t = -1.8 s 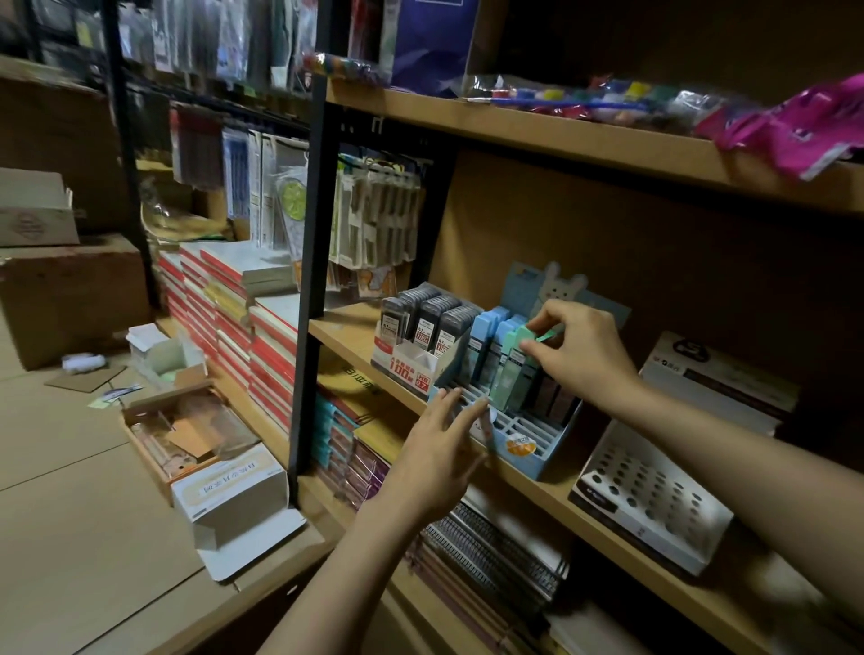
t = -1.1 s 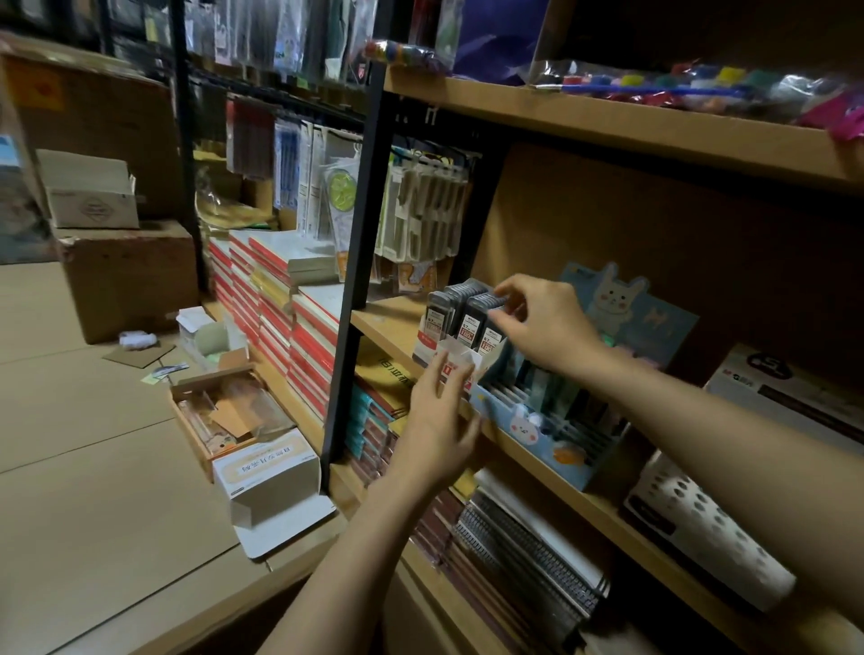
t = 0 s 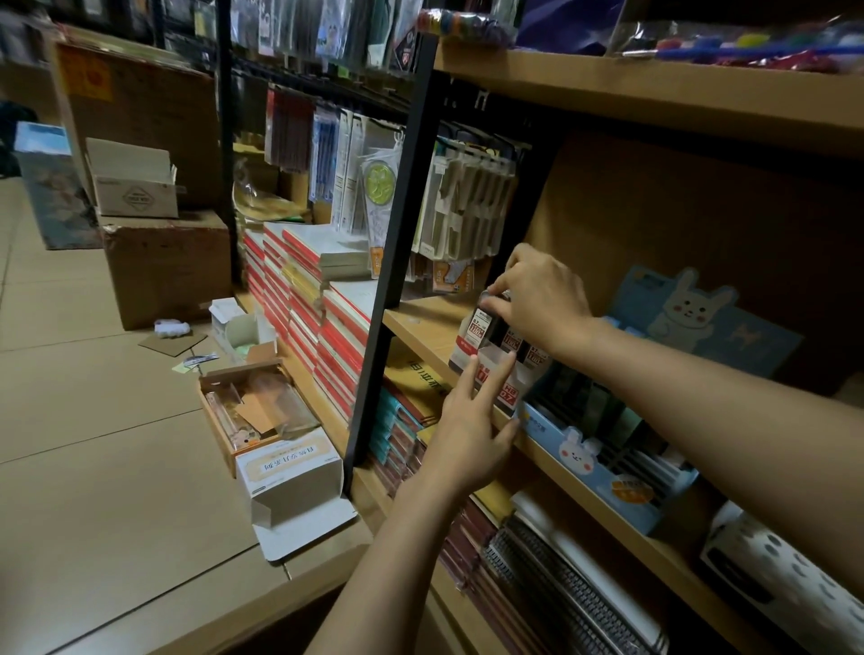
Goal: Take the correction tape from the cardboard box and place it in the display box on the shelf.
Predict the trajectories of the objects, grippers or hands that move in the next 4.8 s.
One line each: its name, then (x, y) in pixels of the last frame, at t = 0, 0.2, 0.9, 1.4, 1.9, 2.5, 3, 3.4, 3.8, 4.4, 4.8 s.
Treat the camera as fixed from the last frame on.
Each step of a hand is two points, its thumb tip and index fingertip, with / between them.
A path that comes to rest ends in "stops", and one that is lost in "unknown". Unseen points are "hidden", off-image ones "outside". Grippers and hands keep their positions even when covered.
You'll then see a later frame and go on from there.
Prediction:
green slim case: hidden hidden outside outside outside outside outside outside outside outside (499, 567)
green slim case: hidden hidden outside outside outside outside outside outside outside outside (554, 621)
left hand: (524, 417)/(515, 345) (507, 420)/(495, 351) outside outside outside outside outside outside outside outside (551, 621)/(548, 579)
right hand: (482, 293)/(493, 286) (522, 262)/(518, 242) outside outside outside outside outside outside outside outside/(431, 646) (635, 580)/(666, 544)

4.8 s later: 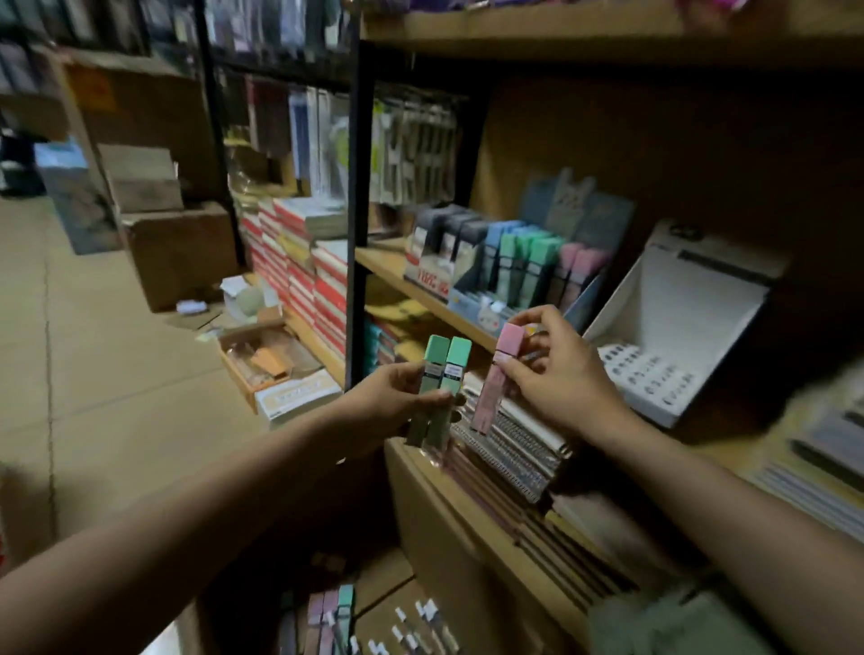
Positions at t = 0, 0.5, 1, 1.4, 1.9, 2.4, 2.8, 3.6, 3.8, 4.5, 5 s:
green slim case: (428, 385) (480, 310) (469, 294) (474, 303) (477, 303) (459, 295) (469, 292) (497, 271) (514, 258) (505, 273) hidden
green slim case: (448, 389) (497, 306) (481, 289) (485, 298) (500, 293) (523, 266) (522, 270) (515, 276) (515, 276) (515, 276) hidden
pink slim case: (497, 377) (599, 235) (554, 271) (549, 278) (544, 280) (538, 282) (538, 282) (538, 282) (538, 282) hidden hidden
left hand: (449, 393)/(454, 378) (498, 308)/(502, 292) (483, 290)/(487, 274) (487, 301)/(494, 287) (485, 301)/(496, 295) (457, 289)/(464, 280) (474, 302)/(470, 276) (501, 294)/(484, 263) (491, 340)/(487, 288) (478, 350)/(486, 289) (344, 536)/(348, 518)
right hand: (495, 356)/(510, 328) (606, 222)/(634, 194) (560, 259)/(573, 239) (550, 272)/(565, 255) (506, 264)/(512, 246) (527, 244)/(535, 231) (525, 250)/(536, 237) (504, 235)/(511, 227) (519, 211)/(528, 208) (502, 245)/(510, 228) (403, 503)/(399, 481)

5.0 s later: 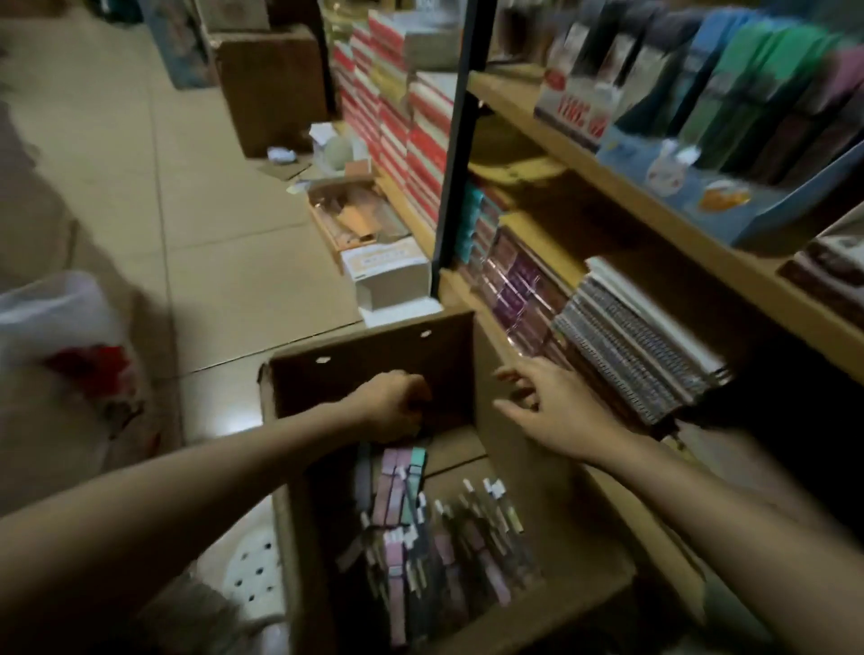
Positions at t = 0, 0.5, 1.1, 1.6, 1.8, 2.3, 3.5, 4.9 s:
blue slim case: (363, 473) (363, 473) (388, 474) (373, 474) (398, 476) (400, 476) (560, 221) (493, 114)
gray case with red and white label: hidden (402, 420) (437, 436) (448, 433) (457, 441) (441, 443) (685, 132) (569, 28)
green slim case: (412, 483) (412, 483) (412, 483) (412, 483) (412, 483) (431, 471) (631, 209) (505, 19)
pink slim case: (385, 486) (385, 486) (385, 486) (385, 486) hidden hidden (585, 224) (508, 107)
left hand: (422, 415)/(427, 398) (409, 488)/(371, 464) (396, 483)/(372, 469) (385, 480)/(373, 467) (404, 478)/(391, 469) (407, 482)/(396, 470) (611, 247)/(609, 246) (536, 107)/(532, 113)
right hand: (493, 397)/(490, 373) (432, 456)/(412, 423) (445, 456)/(448, 437) (458, 456)/(456, 435) (452, 459)/(460, 450) (426, 465)/(443, 447) (626, 174)/(648, 149) outside

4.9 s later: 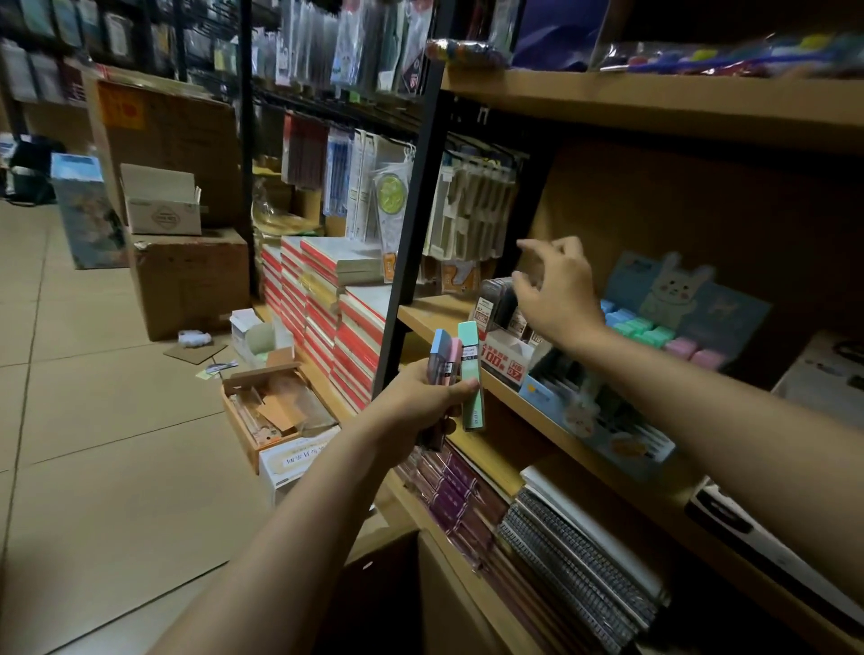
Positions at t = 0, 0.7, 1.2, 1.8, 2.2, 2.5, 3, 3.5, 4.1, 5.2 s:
blue slim case: (437, 371) (530, 438) (533, 417) (568, 419) (524, 407) (561, 405) (581, 409) (582, 408) (603, 380) (593, 340)
green slim case: (470, 374) (692, 374) (631, 375) stops
pink slim case: (452, 374) (544, 455) (545, 436) (592, 421) (714, 375) (716, 370) (693, 387) (686, 396) hidden (685, 393)
left hand: (477, 379)/(473, 382) (563, 450)/(572, 450) (560, 432)/(573, 429) (604, 427)/(618, 428) (557, 386)/(564, 409) (580, 398)/(588, 399) (598, 434)/(593, 387) (604, 433)/(591, 390) (606, 389)/(611, 365) (550, 427)/(559, 376)
right hand: (512, 272)/(515, 248) (692, 349)/(730, 316) (631, 362)/(652, 339) (596, 380)/(597, 367) (731, 341)/(743, 320) (729, 342)/(743, 320) (701, 360)/(706, 342) (690, 376)/(704, 364) (598, 358)/(604, 332) (592, 311)/(602, 300)

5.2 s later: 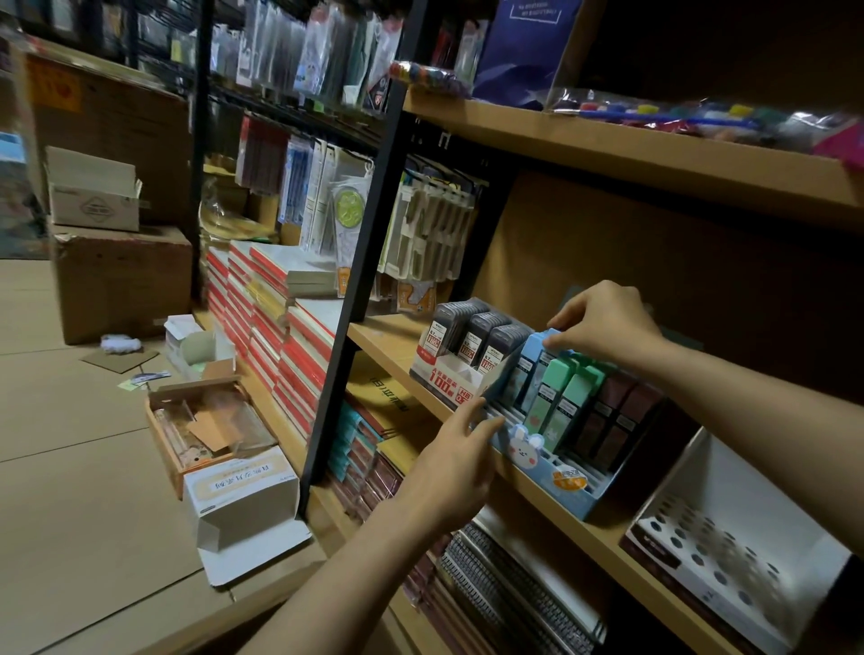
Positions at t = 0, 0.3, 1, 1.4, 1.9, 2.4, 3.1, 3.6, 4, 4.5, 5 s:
left hand: (494, 458)/(506, 405) (489, 460)/(507, 404) (485, 462)/(508, 404) (484, 466)/(506, 406) (483, 468)/(507, 408) (481, 467)/(506, 406) (400, 645)/(409, 621) outside outside outside outside
right hand: (540, 342)/(550, 331) (543, 338)/(552, 332) (553, 334)/(554, 333) (560, 329)/(560, 328) (552, 333)/(553, 335) (538, 340)/(545, 341) (427, 612)/(419, 623) outside outside outside outside

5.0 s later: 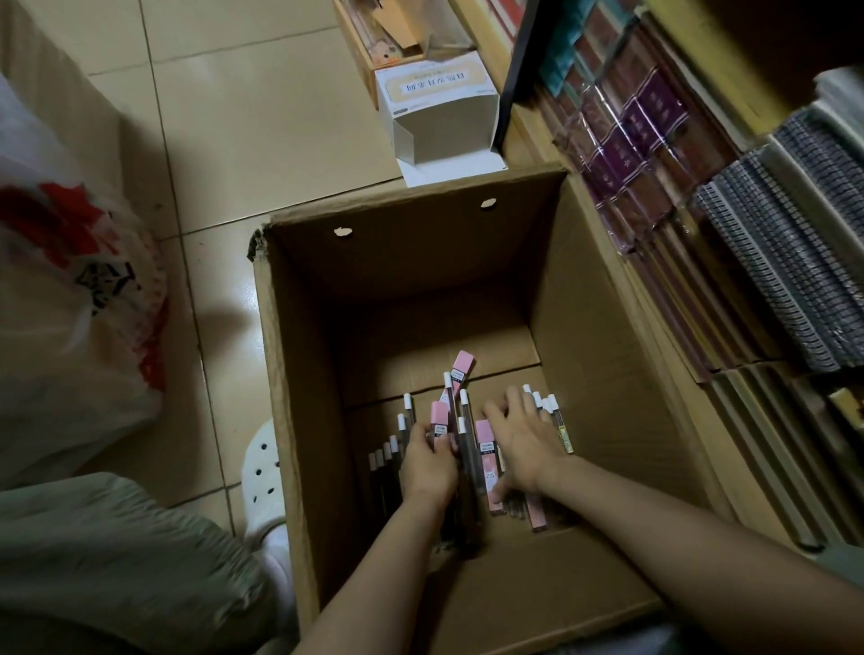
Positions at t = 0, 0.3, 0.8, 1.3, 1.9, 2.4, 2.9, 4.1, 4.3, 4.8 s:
pink slim case: (439, 425) (442, 418) (444, 417) (434, 412) (428, 395) (403, 405) (441, 363) hidden hidden hidden
pink slim case: (489, 465) (488, 424) (463, 417) (449, 409) (444, 394) (417, 411) (458, 379) hidden hidden hidden
pink slim case: (535, 506) (535, 506) (535, 506) (503, 443) (456, 405) (429, 406) (471, 381) hidden hidden hidden
pink slim case: (455, 382) (455, 382) (455, 382) (455, 382) (454, 381) (454, 380) (522, 355) hidden hidden hidden
left hand: (439, 429)/(445, 422) (445, 423)/(450, 412) (459, 418)/(455, 409) (458, 424)/(447, 407) (453, 397)/(439, 386) (430, 403)/(412, 395) (472, 371)/(453, 354) unknown
right hand: (489, 492)/(485, 413) (486, 423)/(485, 385) (524, 488)/(517, 404) (498, 443)/(500, 394) (464, 388)/(460, 363) (450, 359)/(467, 356) (519, 332)/(543, 314) unknown

